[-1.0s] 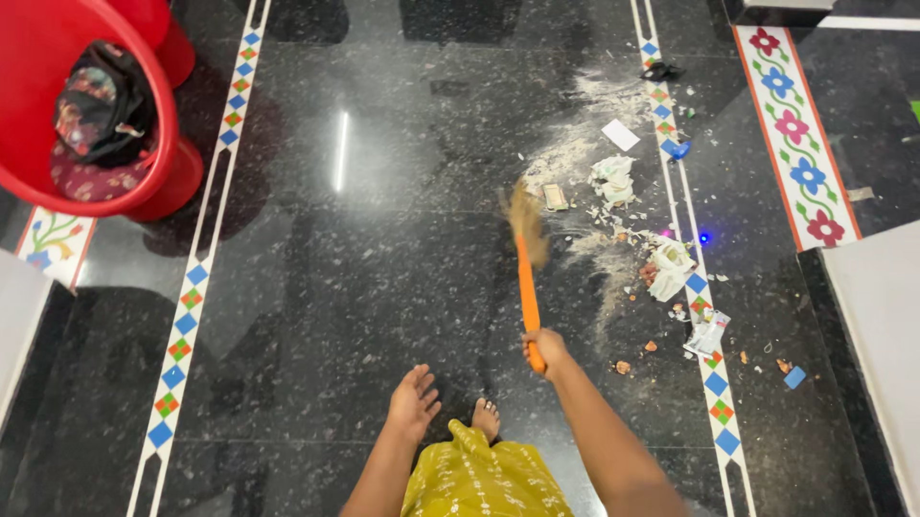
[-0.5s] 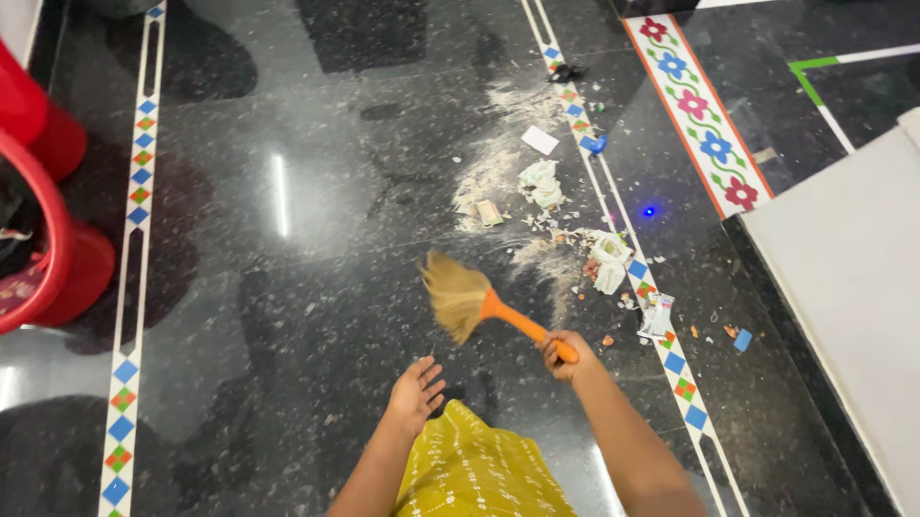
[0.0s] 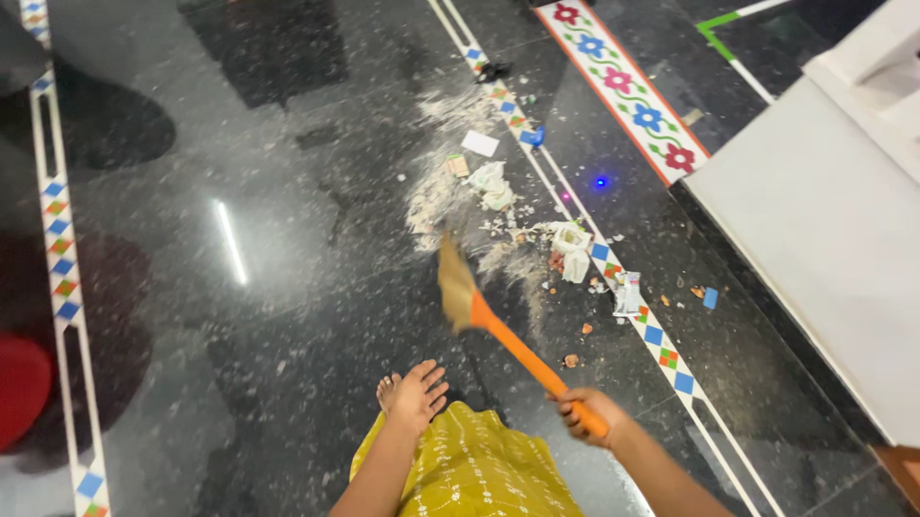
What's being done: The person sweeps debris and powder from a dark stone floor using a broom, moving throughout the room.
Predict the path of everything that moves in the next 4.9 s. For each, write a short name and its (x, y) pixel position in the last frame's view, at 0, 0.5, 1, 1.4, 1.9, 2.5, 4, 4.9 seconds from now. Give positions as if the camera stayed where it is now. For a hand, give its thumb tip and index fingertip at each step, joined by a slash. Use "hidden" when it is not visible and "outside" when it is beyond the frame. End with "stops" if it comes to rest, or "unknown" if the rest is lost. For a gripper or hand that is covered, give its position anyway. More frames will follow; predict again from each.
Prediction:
straw broom with orange handle: (489, 322) (519, 276) (441, 316) (517, 262) (406, 334) (522, 256) (417, 314) (482, 271)
left hand: (424, 366)/(435, 363) (416, 341)/(428, 339) (408, 328)/(421, 327) (398, 343)/(410, 339) (434, 369)/(445, 370) (423, 372)/(432, 368) (409, 365)/(418, 363) (396, 331)/(410, 332)
right hand: (562, 391)/(550, 393) (497, 382)/(500, 378) (491, 381)/(483, 382) (485, 362)/(487, 365) (471, 407)/(464, 410) (504, 361)/(505, 363) (466, 344)/(457, 348) (524, 306)/(510, 308)

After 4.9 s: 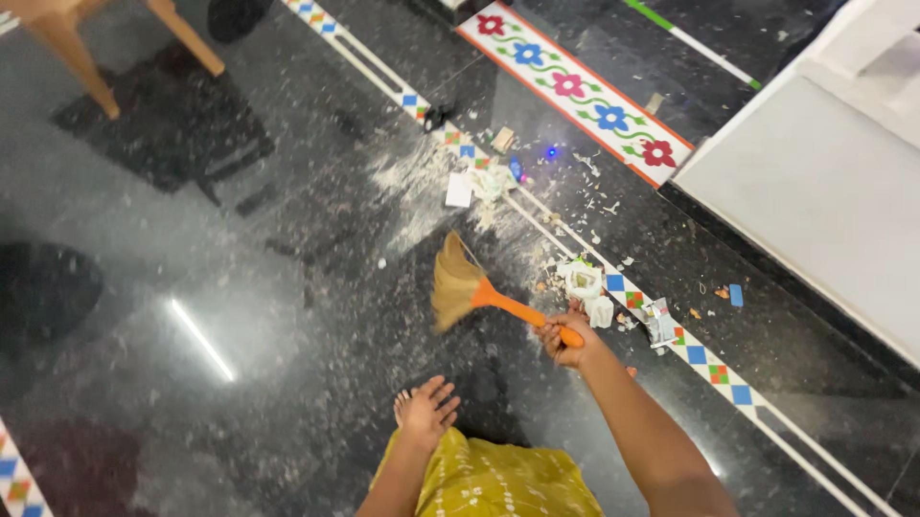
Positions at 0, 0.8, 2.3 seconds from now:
straw broom with orange handle: (493, 297) (490, 316) outside
left hand: (427, 383)/(440, 378) (438, 351)/(448, 349) (423, 425)/(431, 427)
right hand: (546, 321)/(532, 326) (522, 354)/(513, 361) (461, 509)/(458, 514)

